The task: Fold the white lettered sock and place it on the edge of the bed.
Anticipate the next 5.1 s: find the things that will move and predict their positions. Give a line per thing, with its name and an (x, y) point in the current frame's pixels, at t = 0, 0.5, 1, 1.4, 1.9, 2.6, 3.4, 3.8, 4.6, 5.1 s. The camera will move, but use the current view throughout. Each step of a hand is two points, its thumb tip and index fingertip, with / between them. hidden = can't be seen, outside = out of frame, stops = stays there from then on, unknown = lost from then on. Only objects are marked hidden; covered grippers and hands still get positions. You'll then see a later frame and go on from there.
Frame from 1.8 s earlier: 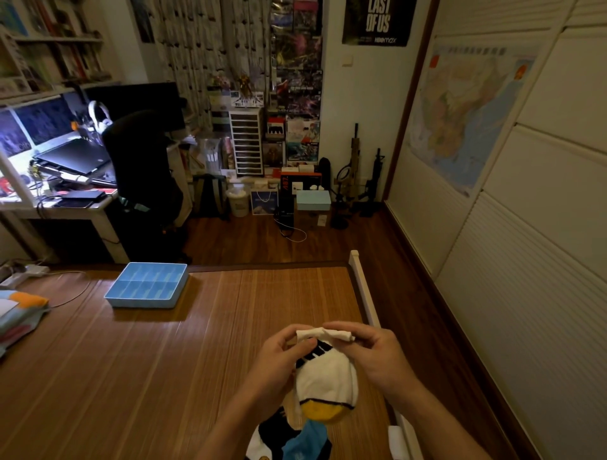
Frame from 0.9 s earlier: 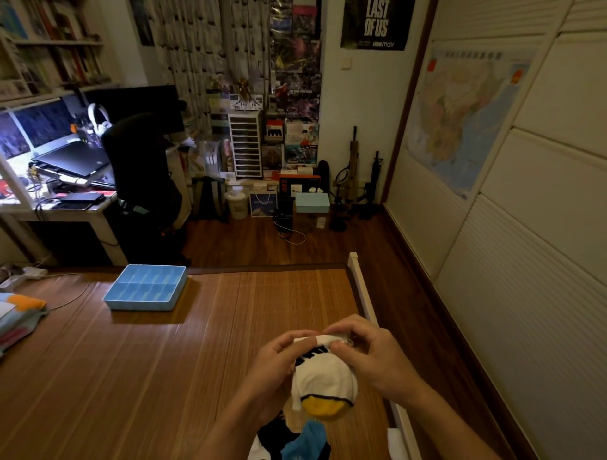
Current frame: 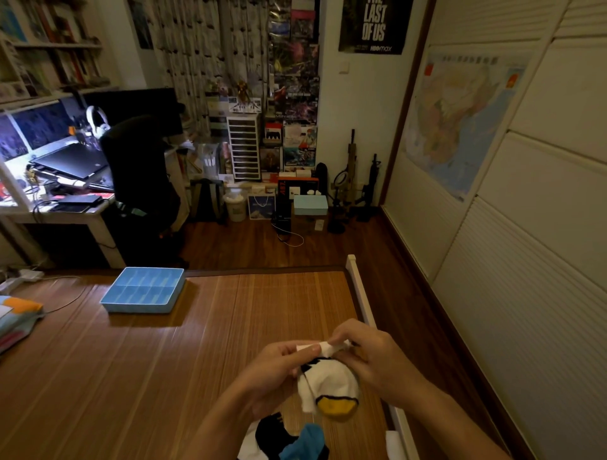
white lettered sock with yellow toe: (327, 380) (322, 389) (321, 384) (323, 375) (324, 372) (323, 371) (325, 364) (321, 362) (341, 347) (346, 356)
left hand: (321, 346)/(332, 348) (322, 369)/(327, 346) (312, 352)/(322, 354) (318, 377)/(323, 346) (314, 374)/(324, 343) (324, 334)/(327, 332) (318, 325)/(328, 330) (321, 345)/(326, 327) (336, 353)/(349, 327) (342, 367)/(350, 343)
right hand: (332, 354)/(329, 344) (332, 364)/(325, 350) (329, 360)/(323, 346) (331, 352)/(327, 338) (336, 354)/(329, 338) (330, 357)/(328, 341) (333, 351)/(326, 332) (330, 359)/(322, 335) (335, 369)/(327, 332) (340, 368)/(336, 345)

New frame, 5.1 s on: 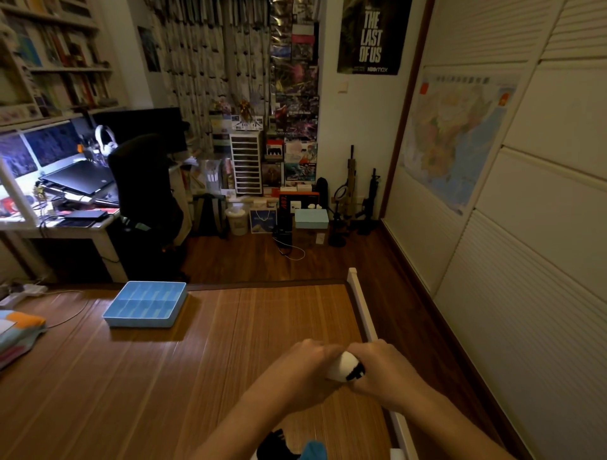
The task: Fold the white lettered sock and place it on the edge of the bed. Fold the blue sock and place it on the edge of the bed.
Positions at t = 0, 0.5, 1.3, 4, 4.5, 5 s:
white lettered sock with yellow toe: (347, 367) (332, 361) (320, 361) (399, 459) (385, 415) (388, 424)
left hand: (343, 377)/(351, 354) (326, 369)/(331, 345) (319, 354)/(319, 336) outside/(341, 437) outside outside
right hand: (342, 379)/(337, 356) (328, 373)/(326, 345) (315, 371)/(313, 346) outside (383, 425)/(394, 418) (314, 455)/(324, 445)

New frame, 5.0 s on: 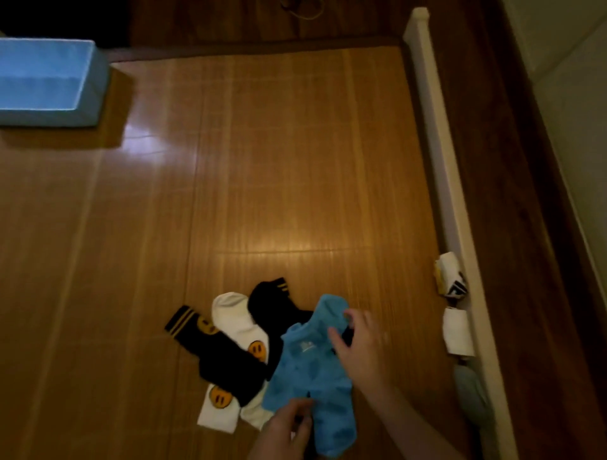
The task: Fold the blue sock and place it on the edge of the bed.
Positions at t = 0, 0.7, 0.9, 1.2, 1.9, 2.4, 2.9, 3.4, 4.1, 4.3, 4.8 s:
blue TIDE sock: (330, 375) (264, 402) (248, 394) (247, 420) hidden hidden hidden hidden hidden hidden hidden
blue TIDE sock: (294, 370) (260, 370) (247, 404) (245, 406) hidden hidden hidden hidden hidden hidden hidden
left hand: (308, 410)/(313, 397) (268, 375)/(268, 338) (266, 360)/(270, 362) (252, 364)/(274, 364) unknown
right hand: (332, 325)/(349, 308) (272, 364)/(275, 360) (271, 350)/(279, 330) (288, 339)/(294, 334) unknown

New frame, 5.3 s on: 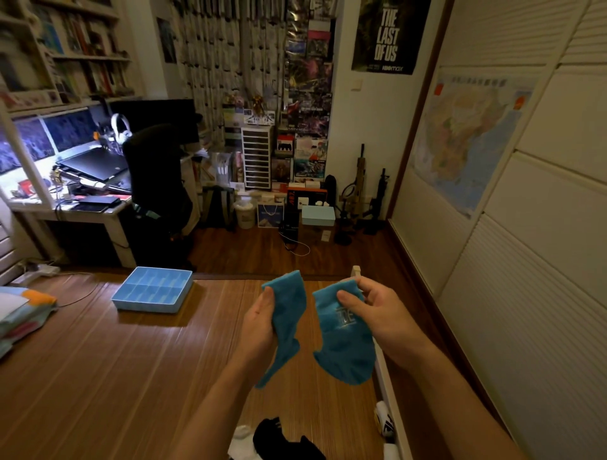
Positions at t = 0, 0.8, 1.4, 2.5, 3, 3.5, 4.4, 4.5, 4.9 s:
blue TIDE sock: (343, 334) (317, 342) (318, 341) (346, 301) (352, 297) (342, 304) (336, 360) (338, 352) (351, 334)
left hand: (271, 287)/(294, 296) (297, 300)/(322, 292) (312, 299)/(321, 290) (317, 329)/(324, 328) (324, 331)/(326, 329) (314, 352)/(325, 307) (349, 331)/(351, 323) (345, 333)/(340, 313) (325, 329)/(337, 341)
right hand: (339, 291)/(332, 289) (319, 292)/(320, 286) (322, 287)/(334, 271) (384, 238)/(385, 236) (394, 236)/(393, 236) (380, 237)/(375, 238) (336, 295)/(316, 314) (346, 294)/(326, 306) (388, 288)/(360, 293)

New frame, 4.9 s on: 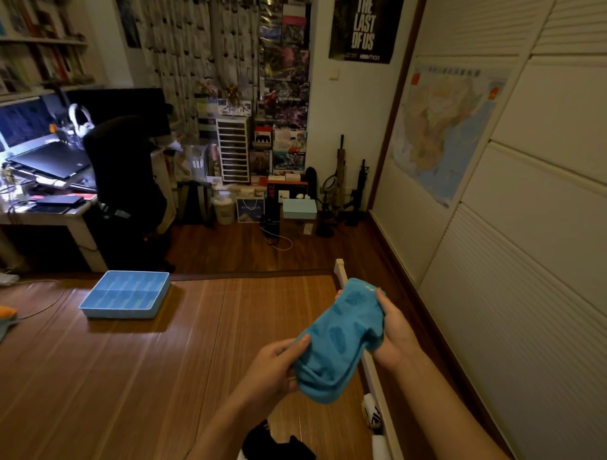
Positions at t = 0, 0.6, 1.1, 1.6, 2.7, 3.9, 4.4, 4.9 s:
blue TIDE sock: (339, 340) (336, 335) (325, 333) (316, 350) (324, 365) (306, 386) (298, 388) (321, 357)
left hand: (311, 338)/(324, 349) (301, 341)/(313, 334) (328, 349)/(332, 341) (334, 361)/(334, 352) (309, 386)/(310, 392) (294, 375)/(310, 383) (299, 353)/(312, 374) (304, 381)/(315, 360)
right hand: (374, 289)/(345, 295) (378, 296)/(363, 298) (346, 285)/(329, 282) (334, 284)/(321, 281) (354, 302)/(354, 294) (313, 385)/(296, 357) (312, 394)/(295, 353) (329, 335)/(320, 331)

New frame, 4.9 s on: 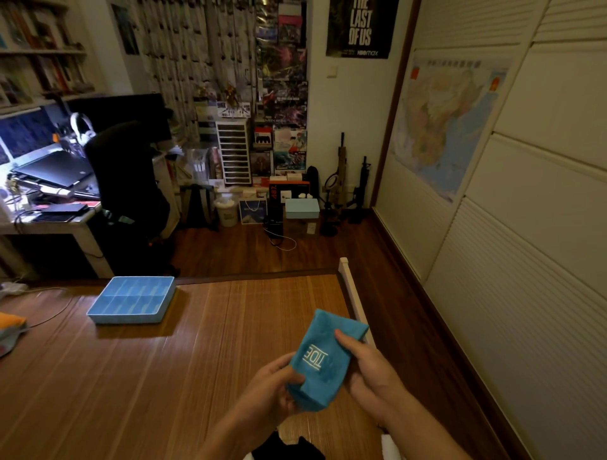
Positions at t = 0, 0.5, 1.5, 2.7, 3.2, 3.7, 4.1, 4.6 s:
blue TIDE sock: (324, 359) (326, 370) (320, 381) (317, 386) (311, 392) (314, 402) (316, 401) (307, 387)
left hand: (308, 385)/(319, 363) (329, 385)/(329, 376) (319, 366)/(328, 368) (316, 342)/(329, 349) (314, 349)/(322, 349) (308, 368)/(313, 356) (308, 337)/(313, 351) (305, 342)/(307, 336)
right hand: (332, 337)/(324, 333) (339, 321)/(327, 324) (327, 330)/(323, 318) (323, 354)/(319, 337) (323, 364)/(318, 352) (324, 368)/(314, 358) (324, 364)/(314, 351) (325, 353)/(308, 323)

